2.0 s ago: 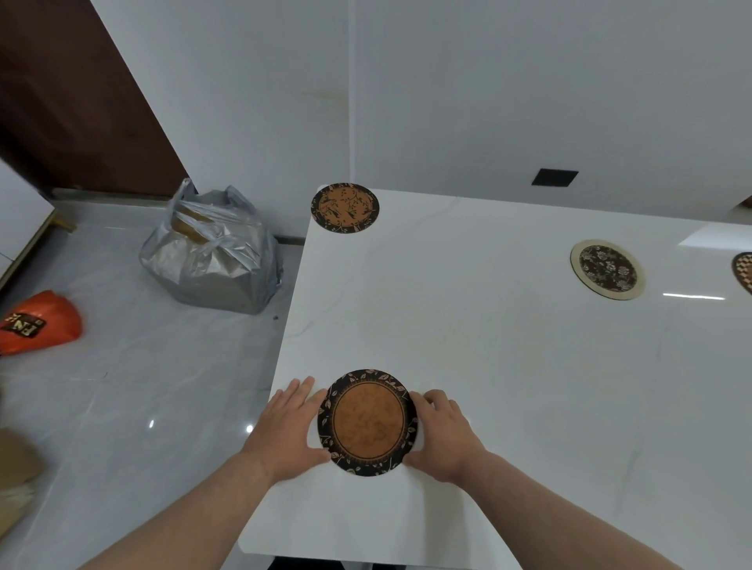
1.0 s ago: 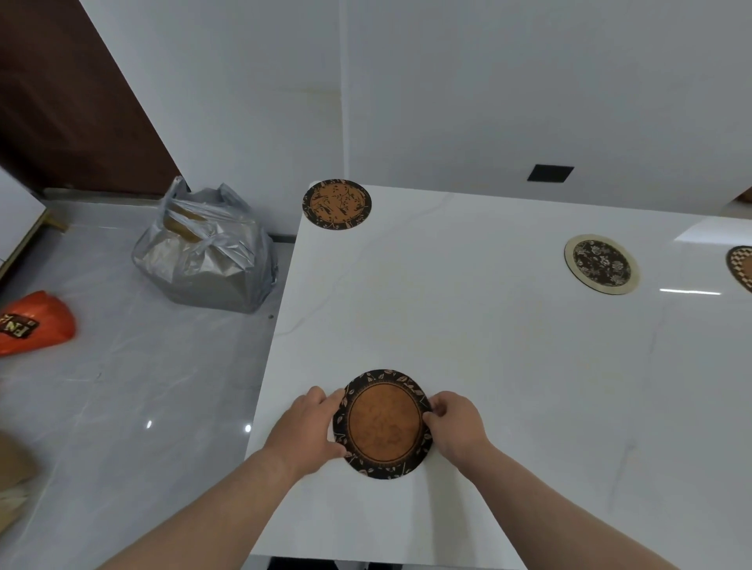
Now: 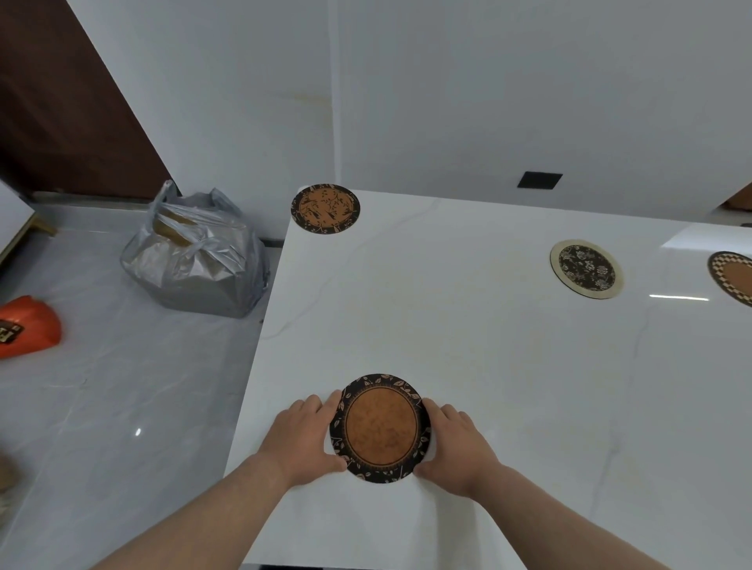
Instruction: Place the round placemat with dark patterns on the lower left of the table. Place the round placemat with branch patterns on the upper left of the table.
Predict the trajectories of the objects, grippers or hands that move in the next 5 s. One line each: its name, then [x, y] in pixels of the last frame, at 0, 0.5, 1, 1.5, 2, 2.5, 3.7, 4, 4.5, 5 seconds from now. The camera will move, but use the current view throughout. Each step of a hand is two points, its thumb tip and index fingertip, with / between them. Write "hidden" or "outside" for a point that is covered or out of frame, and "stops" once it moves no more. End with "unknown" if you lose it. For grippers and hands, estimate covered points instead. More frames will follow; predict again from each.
round placemat with branch patterns: [325, 208] [325, 208] [325, 208] [325, 208] [325, 208] [325, 208] [336, 209] [369, 230] [376, 246] [376, 246]
left hand: [353, 456]/[338, 382] [353, 447]/[344, 386] [341, 415]/[343, 391] [314, 335]/[304, 296] [296, 244]/[286, 224] [290, 217]/[282, 204] [304, 205]/[306, 196] [335, 226]/[336, 218] [352, 243]/[338, 220] [360, 259]/[343, 219]
right hand: [411, 462]/[417, 396] [411, 450]/[413, 389] [428, 422]/[424, 393] [434, 339]/[431, 298] [395, 246]/[396, 226] [370, 220]/[374, 207] [368, 207]/[366, 207] [402, 226]/[403, 226] [399, 241]/[414, 233] [394, 265]/[414, 227]

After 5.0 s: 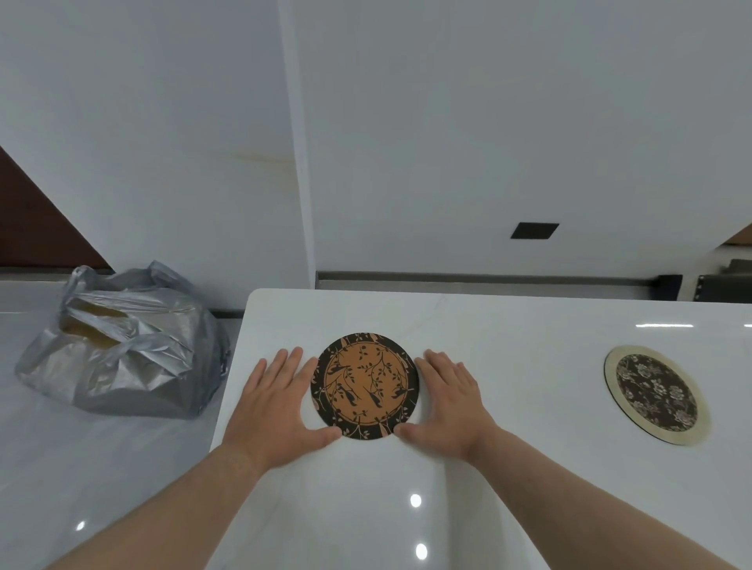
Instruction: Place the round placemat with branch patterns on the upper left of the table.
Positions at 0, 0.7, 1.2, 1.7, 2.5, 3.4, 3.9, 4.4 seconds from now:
left hand: [343, 423]/[314, 348] [342, 420]/[317, 350] [343, 419]/[316, 350] [342, 420]/[319, 353] [325, 404]/[311, 345] outside unknown
right hand: [394, 422]/[417, 351] [397, 416]/[416, 349] [394, 417]/[414, 349] [394, 421]/[416, 353] [426, 400]/[427, 365] outside unknown

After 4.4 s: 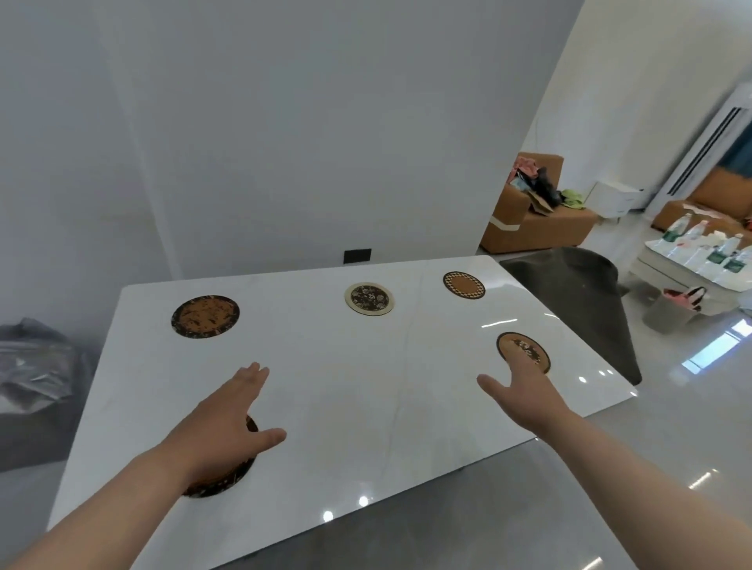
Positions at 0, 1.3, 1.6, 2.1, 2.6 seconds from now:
left hand: [285, 425]/[265, 357] [178, 457]/[169, 457] [166, 459]/[168, 450] [178, 461]/[169, 450] [190, 482]/[183, 436]
right hand: [477, 377]/[501, 344] [259, 438]/[265, 442] [259, 438]/[258, 439] [262, 428]/[263, 425] [238, 467]/[250, 419]

